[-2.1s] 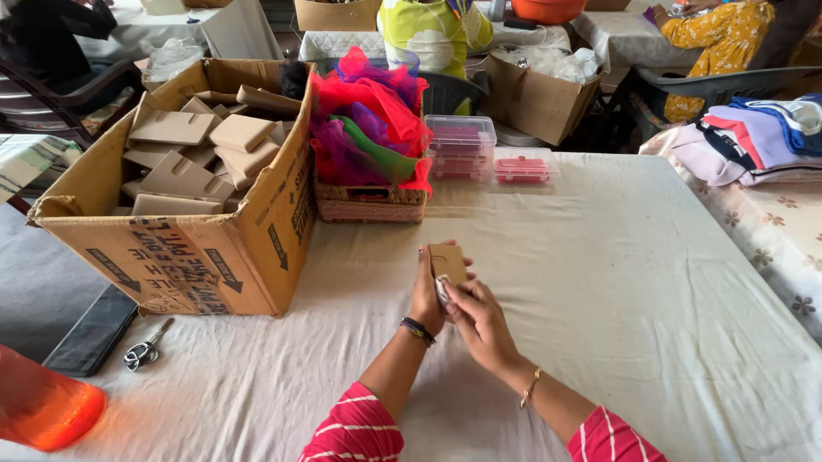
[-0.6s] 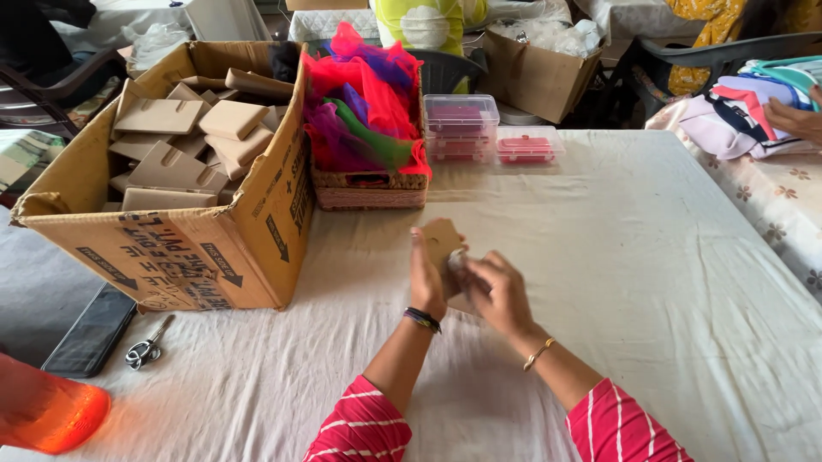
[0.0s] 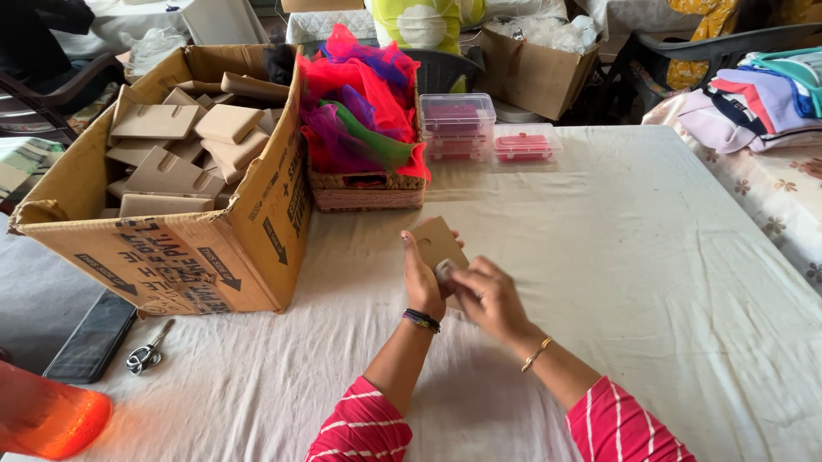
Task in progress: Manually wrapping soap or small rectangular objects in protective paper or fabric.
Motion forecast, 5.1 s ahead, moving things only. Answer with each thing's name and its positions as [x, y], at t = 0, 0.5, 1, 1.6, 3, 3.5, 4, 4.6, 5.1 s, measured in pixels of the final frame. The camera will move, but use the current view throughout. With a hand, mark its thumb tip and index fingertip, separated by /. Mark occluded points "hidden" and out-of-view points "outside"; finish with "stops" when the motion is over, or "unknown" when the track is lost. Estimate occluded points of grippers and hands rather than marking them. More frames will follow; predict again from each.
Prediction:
tan rectangular block: [438, 249] [452, 251] [461, 248] [456, 249] [477, 274] [459, 253] [479, 275] [461, 258] [463, 263]
small white cloth: [446, 271] [447, 265] [455, 253] [447, 264] [486, 233] [485, 238] [481, 237] [474, 237] [481, 240]
left hand: [404, 236]/[442, 224] [415, 234]/[457, 227] [432, 236]/[465, 231] [418, 236]/[462, 229] [460, 246]/[473, 233] [439, 238]/[444, 233] [470, 247]/[486, 236] [443, 233]/[458, 213] [433, 236]/[465, 223]
right hand: [456, 286]/[450, 272] [456, 283]/[448, 266] [464, 271]/[457, 252] [457, 283]/[450, 266] [493, 245]/[490, 229] [492, 247]/[491, 231] [490, 249]/[486, 233] [481, 255]/[477, 235] [482, 248]/[482, 233]

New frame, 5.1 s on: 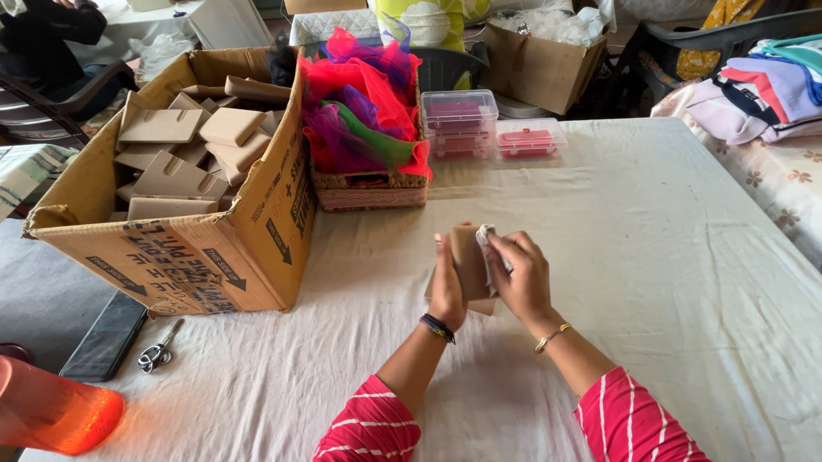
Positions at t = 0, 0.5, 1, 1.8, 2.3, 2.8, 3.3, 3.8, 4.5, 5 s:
tan rectangular block: [469, 263] [474, 246] [468, 252] [456, 274] [447, 274] [441, 272] [481, 244] [470, 247] [462, 239] [458, 239]
small white cloth: [485, 240] [473, 244] [474, 259] [469, 277] [463, 282] [458, 280] [499, 245] [481, 229] [454, 250] [454, 256]
left hand: [438, 237]/[470, 223] [445, 235]/[473, 226] [123, 317]/[98, 324] [106, 278]/[124, 300] [126, 263]/[140, 262] [84, 265]/[103, 248] [314, 242]/[321, 217] [457, 234]/[483, 228] [432, 237]/[476, 246] [425, 236]/[477, 238]
right hand: [487, 248]/[487, 233] [463, 283]/[476, 233] [461, 286]/[469, 238] [459, 308]/[461, 257] [453, 314]/[451, 263] [449, 311]/[444, 260] [487, 268]/[488, 224] [491, 246]/[489, 217] [467, 276]/[449, 249] [464, 280]/[449, 253]

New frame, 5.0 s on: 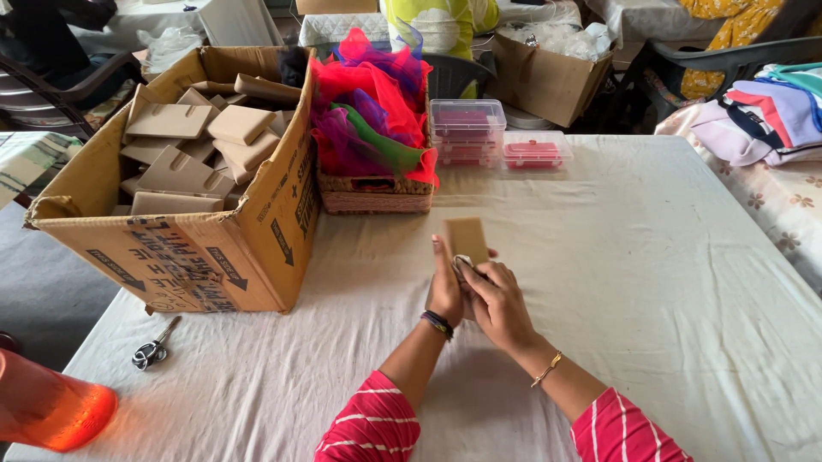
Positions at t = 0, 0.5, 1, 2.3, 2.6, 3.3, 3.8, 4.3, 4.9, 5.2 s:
tan rectangular block: [466, 246] [454, 245] [458, 249] [462, 247] [496, 265] [479, 260] [498, 277] [501, 284] [482, 261] [204, 249]
small white cloth: [462, 264] [467, 261] [478, 257] [461, 270] [514, 238] [487, 251] [507, 240] [500, 239] [493, 243] [497, 253]
left hand: [432, 242]/[484, 246] [428, 240]/[470, 239] [429, 240]/[469, 236] [430, 239]/[475, 241] [482, 249]/[502, 251] [469, 243]/[484, 233] [487, 251]/[495, 241] [484, 249]/[503, 246] [476, 244]/[480, 240] [258, 222]/[187, 217]
right hand: [472, 290]/[458, 261] [476, 281]/[469, 255] [486, 273]/[479, 254] [470, 290]/[462, 268] [517, 244]/[515, 228] [498, 272]/[489, 248] [511, 251]/[511, 229] [504, 254]/[504, 232] [500, 264]/[494, 236] [498, 255]/[496, 240]

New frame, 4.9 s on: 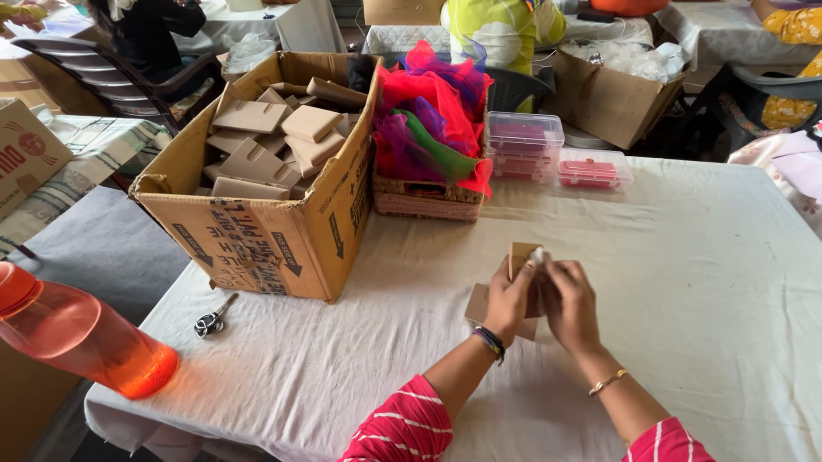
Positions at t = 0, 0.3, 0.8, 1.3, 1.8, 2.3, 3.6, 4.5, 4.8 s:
tan rectangular block: [525, 275] [270, 233] [476, 237] [510, 267] [522, 275] [533, 282] [527, 268] [521, 262] [535, 273]
small white cloth: [538, 258] [541, 269] [526, 262] [540, 277] [544, 278] [551, 270] [534, 264] [542, 261] [560, 258]
left hand: [520, 257]/[525, 254] [319, 214]/[259, 204] [462, 227]/[477, 210] [509, 253]/[505, 247] [526, 263]/[507, 257] [537, 270]/[519, 261] [514, 259]/[542, 260] [525, 267]/[529, 249] [541, 285]/[543, 269]
right hand: [544, 280]/[540, 251] [542, 271]/[541, 256] [533, 278]/[527, 251] [545, 273]/[532, 265] [546, 274]/[535, 277] [557, 264]/[543, 268] [534, 287]/[530, 265] [543, 285]/[543, 258] [563, 269]/[560, 247]

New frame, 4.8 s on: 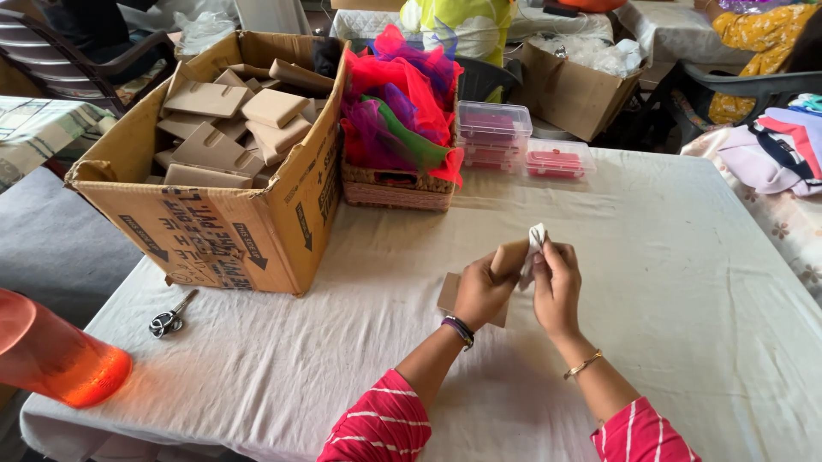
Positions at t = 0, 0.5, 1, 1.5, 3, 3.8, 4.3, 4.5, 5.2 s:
tan rectangular block: [510, 261] [511, 265] [506, 272] [511, 272] [509, 271] [517, 270] [509, 279] [485, 260] [498, 294]
small white cloth: [534, 245] [535, 245] [520, 248] [506, 258] [526, 248] [541, 249] [529, 258] [512, 272] [500, 250]
left hand: [516, 272]/[517, 256] [516, 274]/[520, 249] [519, 276]/[518, 273] [515, 278]/[514, 277] [521, 280]/[520, 261] [528, 259]/[512, 243] [514, 259]/[502, 255] [494, 244]/[489, 241] [473, 249]/[504, 243]
right hand: [537, 256]/[534, 235] [535, 254]/[534, 231] [522, 260]/[520, 238] [505, 272]/[507, 248] [527, 264]/[530, 238] [552, 253]/[534, 260] [535, 252]/[521, 263] [512, 266]/[502, 277] [512, 279]/[505, 247]

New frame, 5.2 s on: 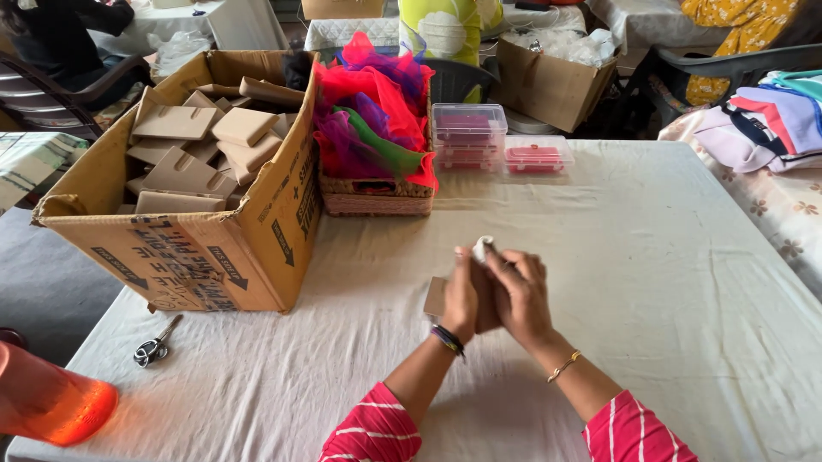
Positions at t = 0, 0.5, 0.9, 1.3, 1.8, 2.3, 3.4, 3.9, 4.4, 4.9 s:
tan rectangular block: [484, 293] [503, 306] [480, 288] [492, 282] [498, 290] [513, 251] [503, 283] [500, 283] [481, 256] [459, 260]
small white cloth: [483, 249] [499, 249] [487, 274] [492, 249] [503, 252] [508, 249] [511, 243] [495, 251] [481, 259] [486, 270]
left hand: [458, 250]/[489, 241] [489, 256]/[516, 254] [473, 250]/[476, 236] [484, 254]/[498, 245] [475, 252]/[502, 243] [487, 255]/[499, 250] [505, 263]/[518, 252] [480, 258]/[507, 254] [460, 248]/[495, 250] [438, 247]/[444, 237]
right hand: [497, 277]/[487, 246] [505, 264]/[503, 238] [501, 274]/[491, 256] [506, 270]/[500, 244] [512, 268]/[511, 242] [511, 263]/[515, 236] [517, 263]/[517, 234] [504, 273]/[503, 244] [481, 287]/[480, 258] [484, 270]/[476, 260]

